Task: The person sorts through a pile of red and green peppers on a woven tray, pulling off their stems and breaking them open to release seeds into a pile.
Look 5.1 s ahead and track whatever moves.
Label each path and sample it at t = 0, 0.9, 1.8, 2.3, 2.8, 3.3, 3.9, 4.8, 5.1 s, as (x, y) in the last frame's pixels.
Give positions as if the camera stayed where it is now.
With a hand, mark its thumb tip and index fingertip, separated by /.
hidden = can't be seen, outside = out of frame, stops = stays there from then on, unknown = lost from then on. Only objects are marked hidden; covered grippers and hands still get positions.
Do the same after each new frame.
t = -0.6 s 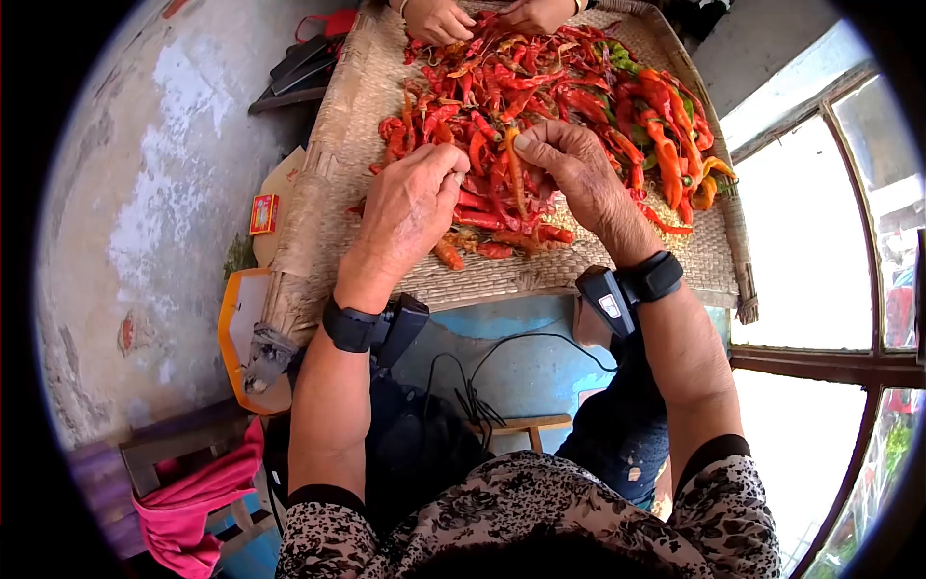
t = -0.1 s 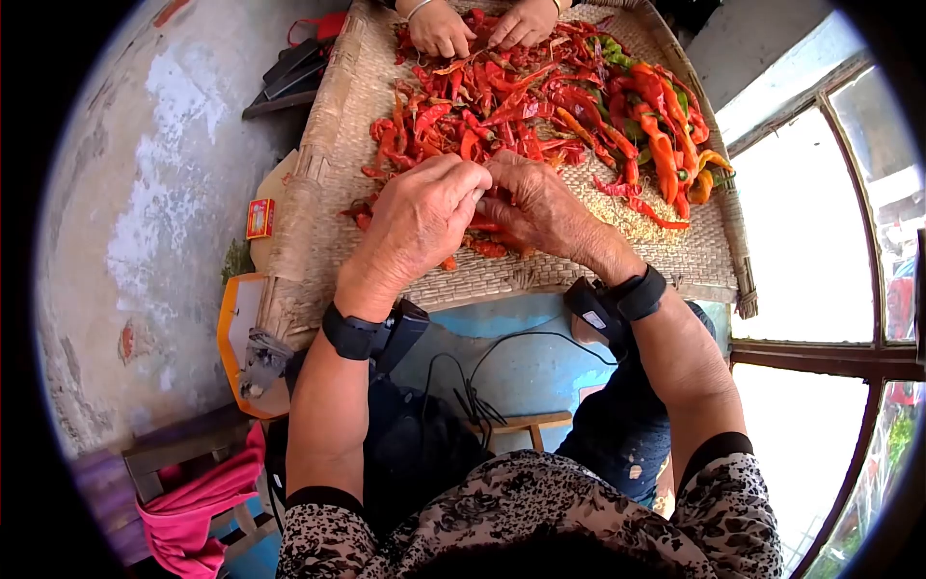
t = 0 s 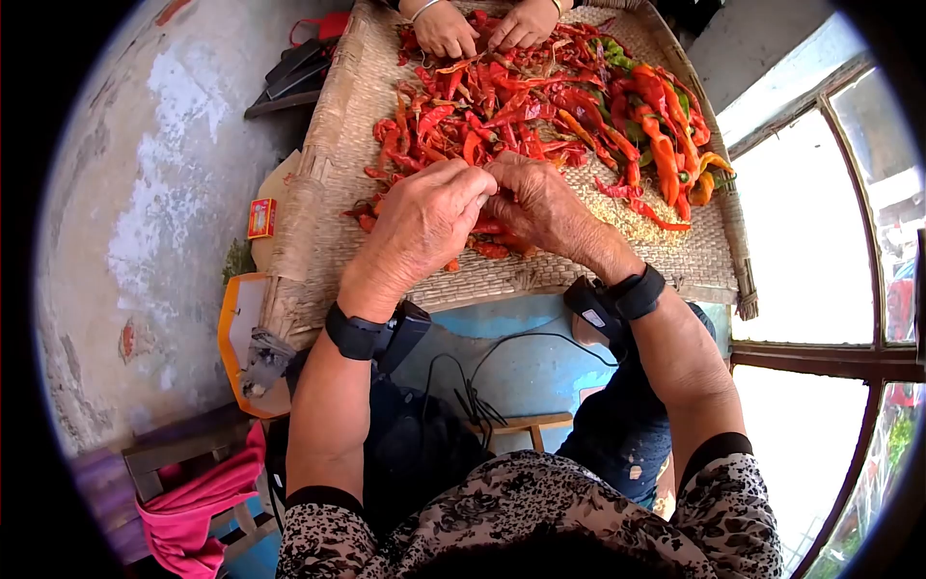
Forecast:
slender orange pepper: hidden hidden (574, 63) (582, 102) (582, 102) hidden hidden hidden hidden
dark red dried pepper: hidden hidden hidden hidden (498, 208) (520, 152) hidden hidden hidden
left hand: (476, 193)/(484, 183) (476, 194)/(487, 181) (469, 179)/(484, 165) (479, 188)/(494, 167) (484, 193)/(500, 173) (463, 210)/(471, 182) (474, 227)/(477, 213) (482, 216)/(481, 215) (471, 196)/(469, 192)
right hand: (483, 199)/(476, 183) (478, 206)/(473, 179) (577, 87)/(582, 72) (480, 204)/(476, 188) (480, 220)/(481, 207) (543, 118)/(541, 126) (535, 212)/(536, 187) (514, 223)/(510, 208) (526, 180)/(527, 170)

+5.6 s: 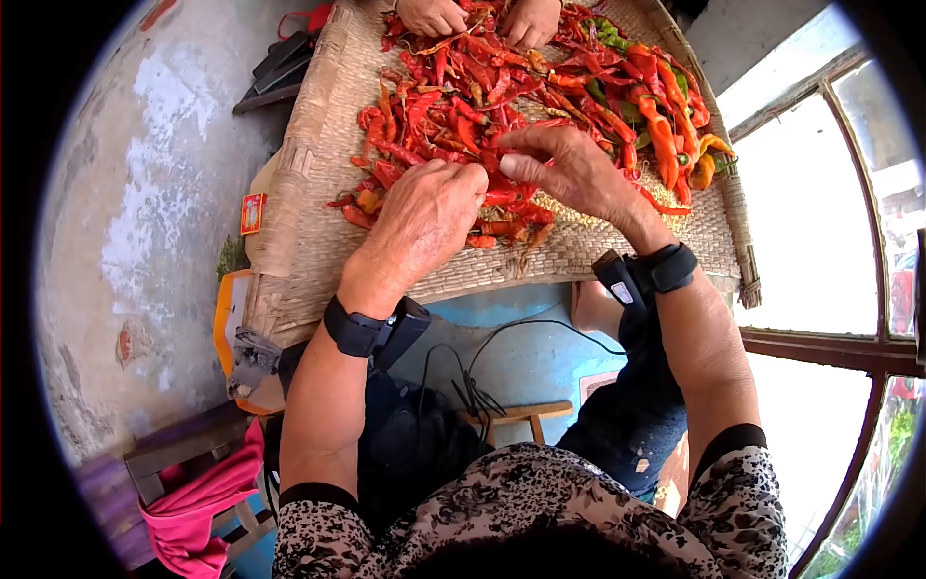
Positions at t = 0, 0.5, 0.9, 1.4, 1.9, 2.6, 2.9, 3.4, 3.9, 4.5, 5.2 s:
bright red long pepper: (499, 197) (563, 73) hidden hidden hidden hidden hidden hidden hidden hidden hidden
small red pepper: hidden hidden hidden (474, 167) (610, 48) hidden hidden hidden hidden hidden hidden
small orange dried pepper: hidden hidden hidden (454, 211) (466, 200) (471, 206) (473, 199) (611, 55) hidden hidden hidden
left hand: (472, 193)/(465, 188) (472, 197)/(471, 167) (485, 230)/(490, 214) (429, 202)/(423, 189) (456, 199)/(453, 187) (462, 206)/(460, 191) (468, 207)/(470, 184) (462, 220)/(466, 196) (461, 221)/(462, 199) (458, 215)/(458, 205) (461, 221)/(463, 197)
right hand: (502, 159)/(501, 139) (578, 82)/(568, 104) (506, 166)/(505, 140) (474, 178)/(476, 172) (638, 48)/(602, 46) (469, 189)/(481, 202) (485, 194)/(487, 192) (602, 60)/(580, 72) (489, 175)/(488, 166) (488, 218)/(489, 205) (486, 217)/(485, 213)

